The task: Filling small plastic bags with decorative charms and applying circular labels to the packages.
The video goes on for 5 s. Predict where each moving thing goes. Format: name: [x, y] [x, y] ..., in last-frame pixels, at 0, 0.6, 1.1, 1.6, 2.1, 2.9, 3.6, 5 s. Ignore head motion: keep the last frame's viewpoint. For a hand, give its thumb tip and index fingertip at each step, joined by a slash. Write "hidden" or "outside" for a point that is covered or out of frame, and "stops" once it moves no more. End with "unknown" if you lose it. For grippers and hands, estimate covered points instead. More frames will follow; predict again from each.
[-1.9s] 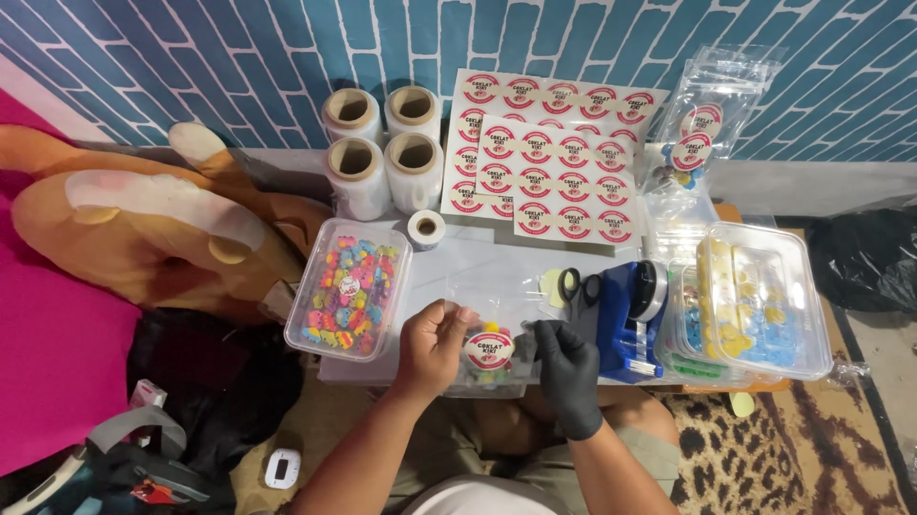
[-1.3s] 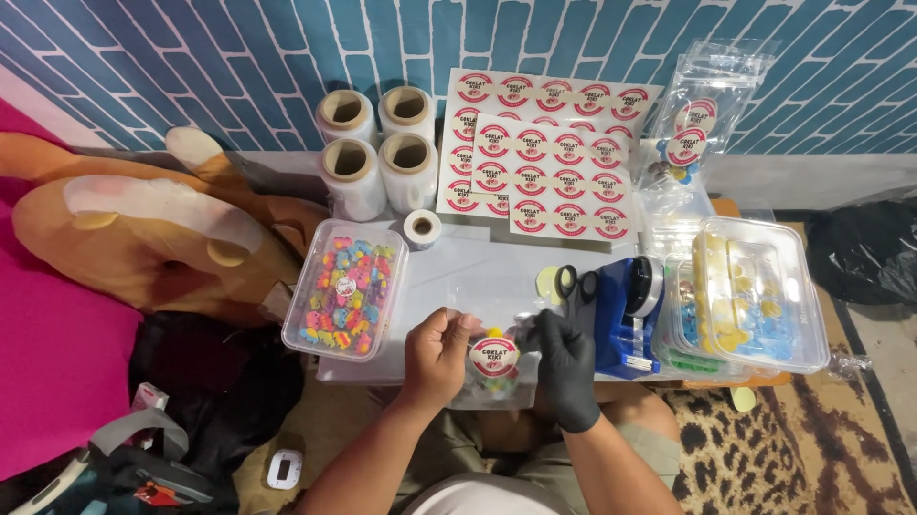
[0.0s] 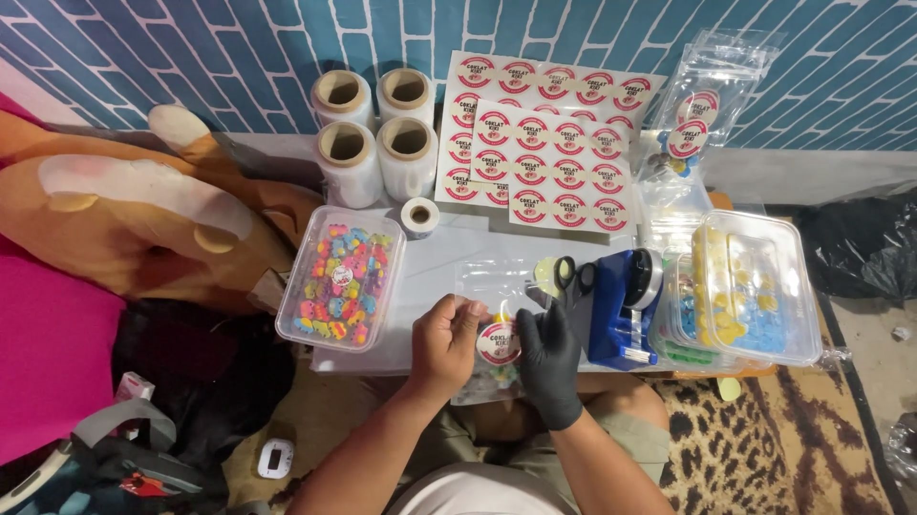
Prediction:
clear plastic bag of charms with round label: [497, 335] [499, 313] [494, 313] [492, 321] [496, 327] stops
left hand: [475, 300]/[482, 319] [490, 311]/[477, 304] [492, 324]/[454, 266] [493, 328]/[462, 271] [491, 322]/[482, 293] [468, 301]/[469, 329] [467, 305]/[452, 333] [475, 306]/[486, 303]
right hand: [521, 311]/[533, 291] [520, 320]/[540, 295] [527, 312]/[537, 286] [518, 319]/[528, 288] [517, 316]/[525, 303] [535, 292]/[529, 285] [518, 304]/[548, 266] [531, 309]/[540, 277]

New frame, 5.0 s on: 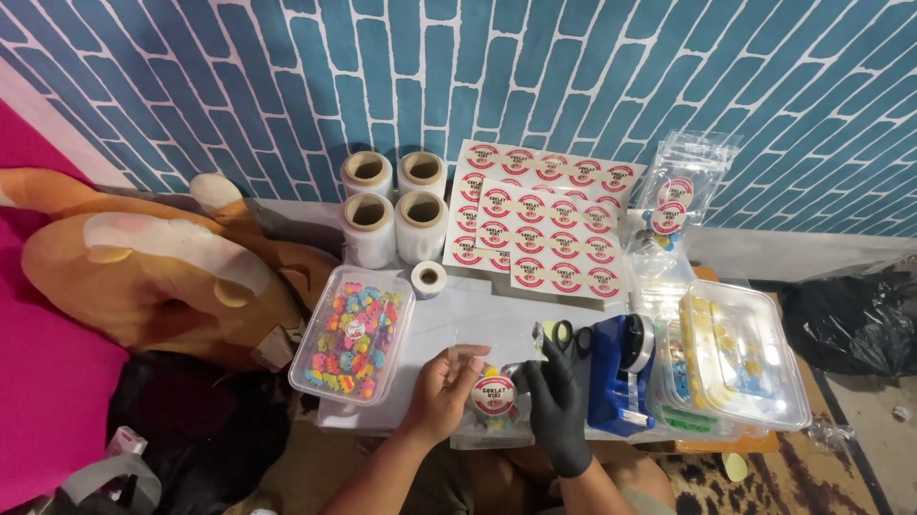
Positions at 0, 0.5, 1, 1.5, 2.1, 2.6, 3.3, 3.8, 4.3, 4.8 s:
left hand: [477, 362]/[487, 360] [474, 355]/[487, 355] [472, 355]/[484, 353] [484, 364]/[484, 357] [489, 370]/[485, 355] [485, 368]/[487, 358] [460, 349]/[478, 343] [497, 380]/[485, 348] stops
right hand: [530, 368]/[538, 338] [538, 374]/[537, 350] [509, 380]/[537, 342] [536, 370]/[535, 353] [509, 375]/[536, 331] [541, 364]/[528, 342] [525, 363]/[522, 356] [517, 370]/[523, 341] [511, 371]/[524, 343] [503, 382]/[525, 336]

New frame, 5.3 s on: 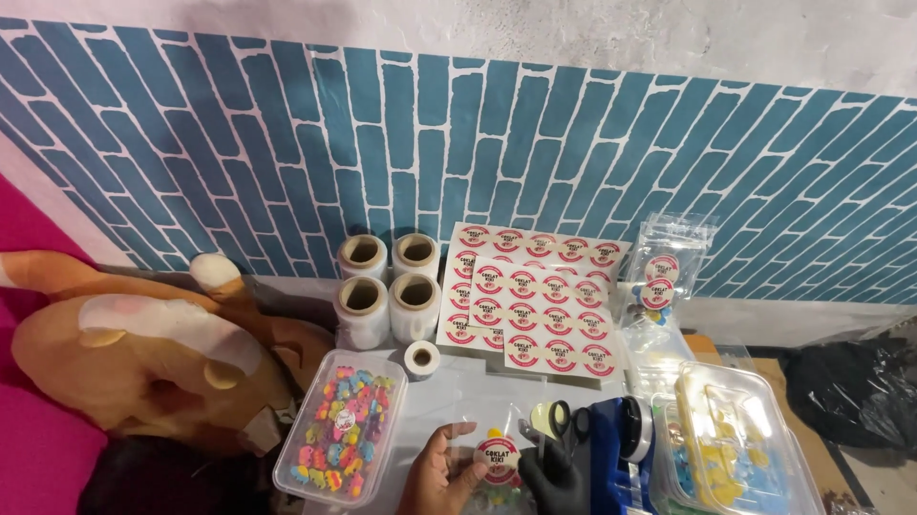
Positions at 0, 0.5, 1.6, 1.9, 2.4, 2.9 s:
left hand: [486, 465]/[474, 427] [462, 446]/[465, 416] [464, 457]/[471, 427] [464, 460]/[472, 429] [465, 459]/[473, 430] [458, 450]/[461, 419]
right hand: [521, 455]/[525, 430] [518, 459]/[519, 436] [524, 439]/[537, 408] [551, 420]/[562, 390] [518, 421]/[554, 374] [520, 459]/[536, 415]

